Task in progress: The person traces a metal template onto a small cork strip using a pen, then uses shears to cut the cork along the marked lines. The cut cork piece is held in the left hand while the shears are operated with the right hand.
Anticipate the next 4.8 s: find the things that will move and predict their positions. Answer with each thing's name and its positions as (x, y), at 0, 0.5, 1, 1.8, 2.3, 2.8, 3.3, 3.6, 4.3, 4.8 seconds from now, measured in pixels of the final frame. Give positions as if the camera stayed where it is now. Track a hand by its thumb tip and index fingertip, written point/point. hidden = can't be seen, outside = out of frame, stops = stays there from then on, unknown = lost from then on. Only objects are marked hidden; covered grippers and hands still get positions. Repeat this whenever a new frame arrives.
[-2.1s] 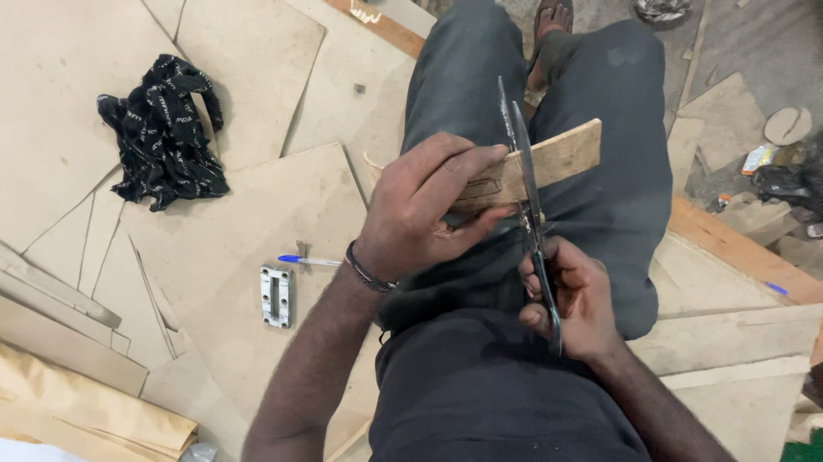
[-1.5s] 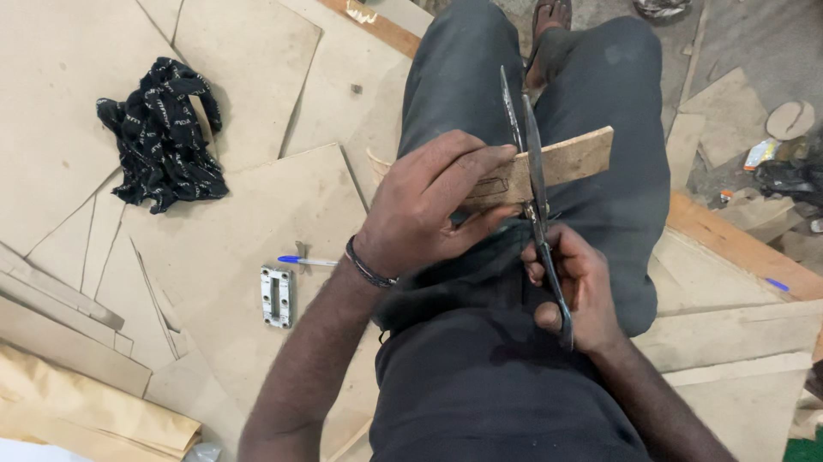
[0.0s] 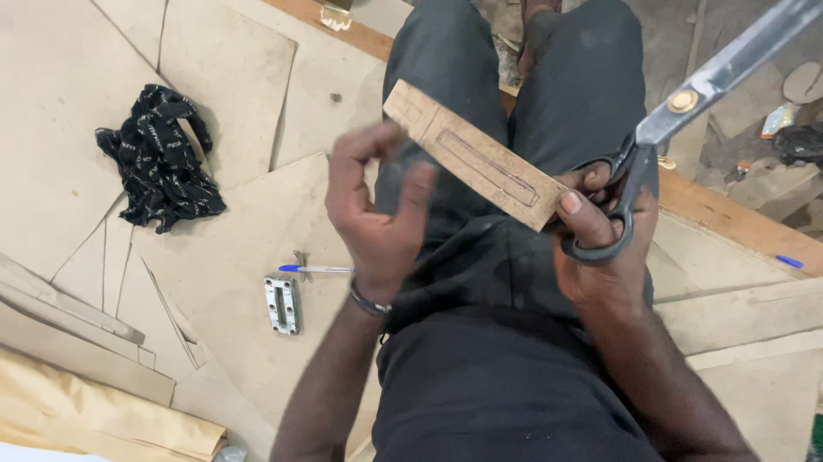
large black-handled metal shears: (683, 101) (637, 124) (555, 167) (403, 237) (402, 241) (401, 243) (401, 244) (388, 246) (360, 247) (347, 244)
short cork piece with traced outline: (486, 167) (482, 166) (398, 185) (303, 238) (309, 238) (313, 240) (309, 246) (294, 254) (284, 254) (273, 259)
longer cork strip: (406, 105) (401, 37) (431, 60) (358, 137) (364, 144) (366, 146) (357, 151) (333, 161) (315, 166) (292, 176)
left hand: (434, 165)/(398, 123) (458, 179)/(494, 159) (381, 181)/(403, 152) (356, 245)/(282, 199) (345, 239)/(292, 203) (348, 238)/(296, 204) (345, 247)/(291, 214) (331, 251)/(276, 226) (320, 250)/(268, 230) (308, 256)/(257, 239)
right hand: (568, 196)/(586, 179) (538, 210)/(556, 195) (600, 275)/(559, 236) (438, 337)/(457, 282) (428, 341)/(454, 286) (429, 343)/(449, 286) (429, 339)/(451, 289) (420, 340)/(443, 284) (383, 335)/(413, 282) (362, 330)/(406, 278)

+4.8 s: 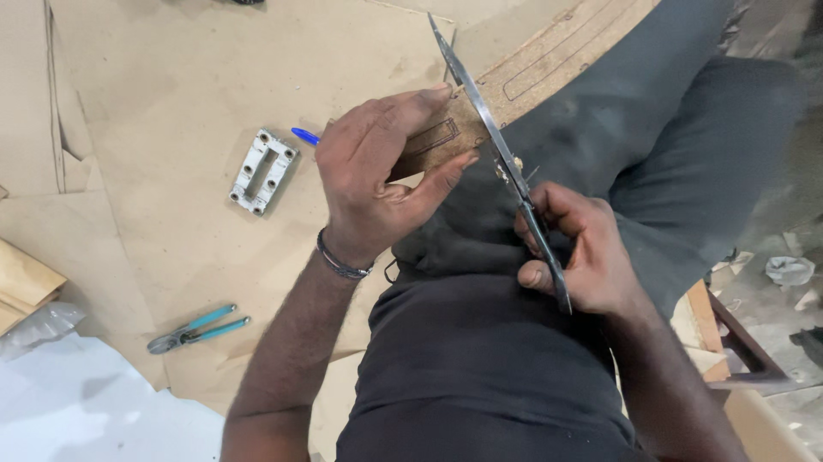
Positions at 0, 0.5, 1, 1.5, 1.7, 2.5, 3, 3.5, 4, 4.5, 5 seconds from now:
large black-handled metal shears: (511, 167) (487, 157) (465, 146) (463, 144) (460, 144) (441, 138) (419, 138) (497, 94) (810, 101) outside outside
short cork piece with traced outline: (435, 136) (406, 132) (389, 130) (384, 131) (377, 130) (361, 135) (359, 149) (398, 141) (559, 115) (661, 199) (660, 187)
longer cork strip: (566, 47) (527, 41) (510, 34) (491, 35) (477, 35) (448, 41) (360, 94) stops
left hand: (478, 158)/(443, 98) (453, 152)/(406, 96) (432, 146)/(393, 99) (427, 146)/(386, 99) (422, 148)/(378, 98) (404, 149)/(362, 102) (397, 159)/(351, 115) (428, 178)/(399, 113) (523, 104)/(482, 6) (628, 167)/(648, 178) (644, 165)/(648, 166)
right hand: (518, 283)/(534, 236) (495, 270)/(514, 228) (494, 249)/(496, 217) (479, 250)/(501, 214) (473, 247)/(503, 216) (460, 237)/(492, 205) (448, 230)/(470, 208) (481, 205)/(492, 173) (633, 181)/(671, 172) (703, 186)/(729, 182) (694, 217)/(720, 195)

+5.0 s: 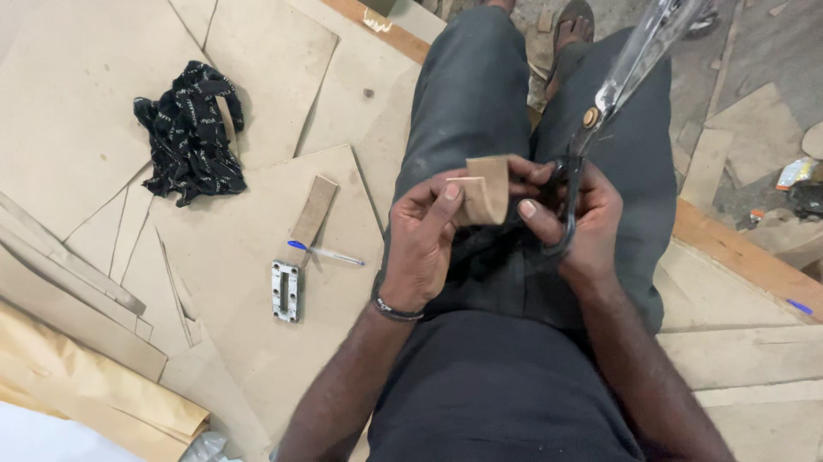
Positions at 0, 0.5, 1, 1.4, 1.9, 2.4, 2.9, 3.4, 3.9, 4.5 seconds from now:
large black-handled metal shears: (593, 117) (597, 102) (603, 114) (551, 180) (508, 223) (527, 213) (546, 212) (550, 213) (553, 223) (556, 230)
short cork piece with traced outline: (482, 195) (499, 189) (499, 194) (441, 136) (455, 137) (479, 133) (506, 127) (520, 142) (524, 148) (528, 164)
left hand: (453, 188)/(468, 184) (491, 200)/(482, 164) (495, 202)/(498, 183) (433, 139)/(438, 132) (450, 138)/(452, 135) (475, 140)/(474, 131) (512, 154)/(518, 154) (525, 164)/(529, 156) (526, 168)/(531, 165) (531, 186)/(535, 178)
right hand: (523, 205)/(540, 177) (513, 195)/(544, 168) (508, 199)/(542, 171) (531, 250)/(538, 242) (496, 323)/(520, 283) (518, 302)/(536, 272) (534, 298)/(550, 279) (561, 311)/(543, 263) (545, 313)/(556, 279) (574, 321)/(554, 280)

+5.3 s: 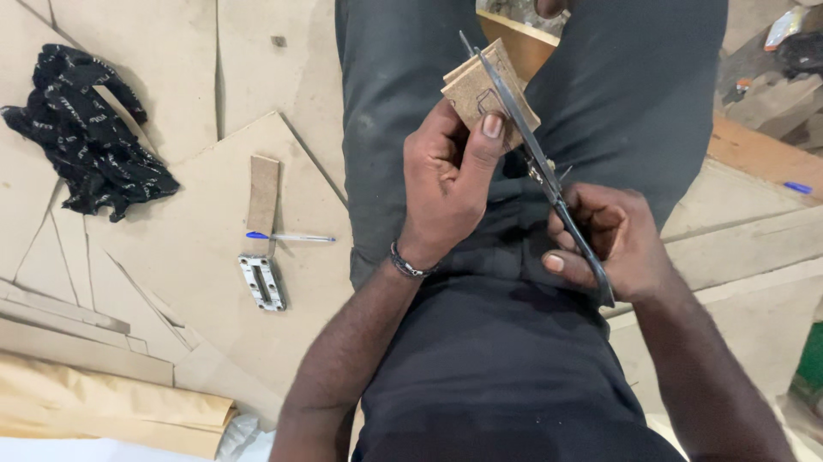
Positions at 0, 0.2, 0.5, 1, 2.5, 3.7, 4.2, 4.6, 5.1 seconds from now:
large black-handled metal shears: (543, 169) (542, 164) (541, 167) (531, 156) (527, 197) (511, 207) (521, 208) (517, 202) (527, 178)
short cork piece with traced outline: (490, 95) (496, 90) (494, 95) (479, 70) (455, 51) (441, 62) (467, 81) (479, 109) (494, 64)
left hand: (495, 122)/(504, 115) (502, 115)/(507, 106) (502, 118)/(506, 113) (513, 129)/(461, 102) (419, 96)/(424, 53) (402, 84)/(432, 63) (431, 136)/(454, 94) (439, 144)/(513, 157) (489, 99)/(480, 114)
right hand: (543, 262)/(564, 237) (545, 264)/(556, 229) (562, 279)/(554, 227) (575, 268)/(529, 209) (590, 327)/(527, 245) (568, 344)/(508, 239) (567, 351)/(514, 241) (562, 342)/(507, 229) (538, 320)/(529, 253)

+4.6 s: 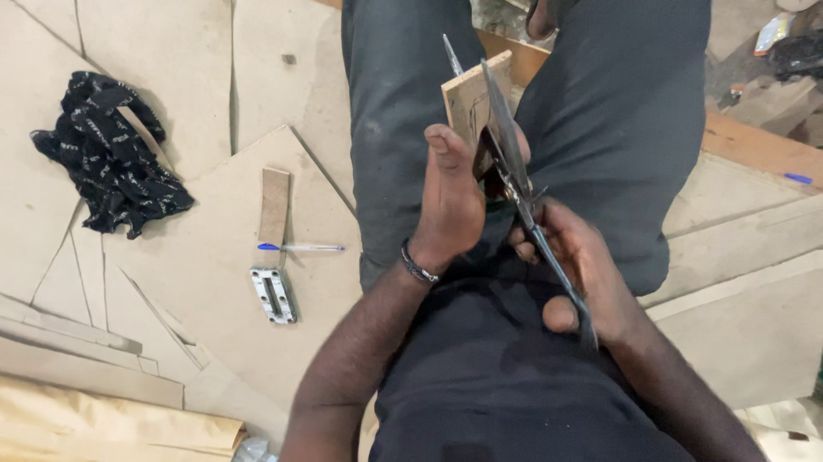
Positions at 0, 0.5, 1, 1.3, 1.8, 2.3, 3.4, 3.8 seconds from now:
large black-handled metal shears: (517, 193) (526, 172) (523, 164) (527, 169) (537, 172) (538, 179) (538, 178) (545, 178)
short cork piece with traced outline: (477, 108) (489, 63) (474, 68) (487, 89) (497, 86) (499, 94) (500, 101) (508, 100)
left hand: (441, 140)/(511, 153) (485, 93)/(478, 110) (484, 85)/(454, 124) (495, 104)/(464, 129) (498, 98)/(473, 132) (500, 108)/(475, 137) (504, 112)/(492, 135) (512, 111)/(487, 145)
right hand: (567, 317)/(509, 223) (543, 303)/(532, 246) (529, 276)/(536, 243) (546, 295)/(531, 233) (530, 278)/(544, 240) (527, 267)/(544, 244) (540, 287)/(548, 235) (541, 281)/(553, 237)

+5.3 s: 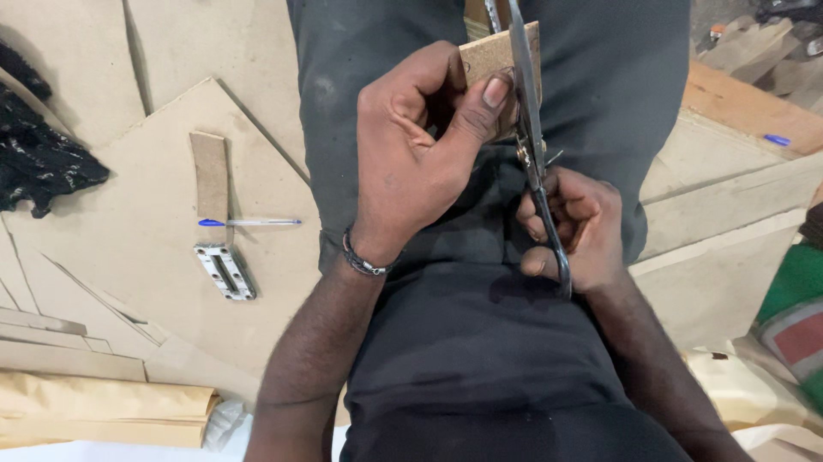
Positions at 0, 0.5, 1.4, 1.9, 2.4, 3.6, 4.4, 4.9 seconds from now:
large black-handled metal shears: (530, 153) (531, 154) (538, 157) (542, 150) (542, 152) (515, 177) (520, 196) (529, 199)
short cork piece with traced outline: (502, 73) (501, 73) (513, 91) (519, 90) (518, 94) (478, 115) (470, 140) (476, 156)
left hand: (502, 80)/(472, 124) (500, 84)/(468, 123) (517, 98)/(498, 123) (519, 99)/(505, 117) (519, 99)/(500, 115) (463, 147)/(497, 125) (467, 165)/(485, 167) (472, 173)/(466, 173)
right hand: (524, 269)/(536, 214) (520, 265)/(531, 216) (526, 268)/(536, 219) (550, 279)/(535, 208) (536, 265)/(532, 211) (611, 255)/(517, 228) (627, 302)/(543, 256) (646, 300)/(550, 260)

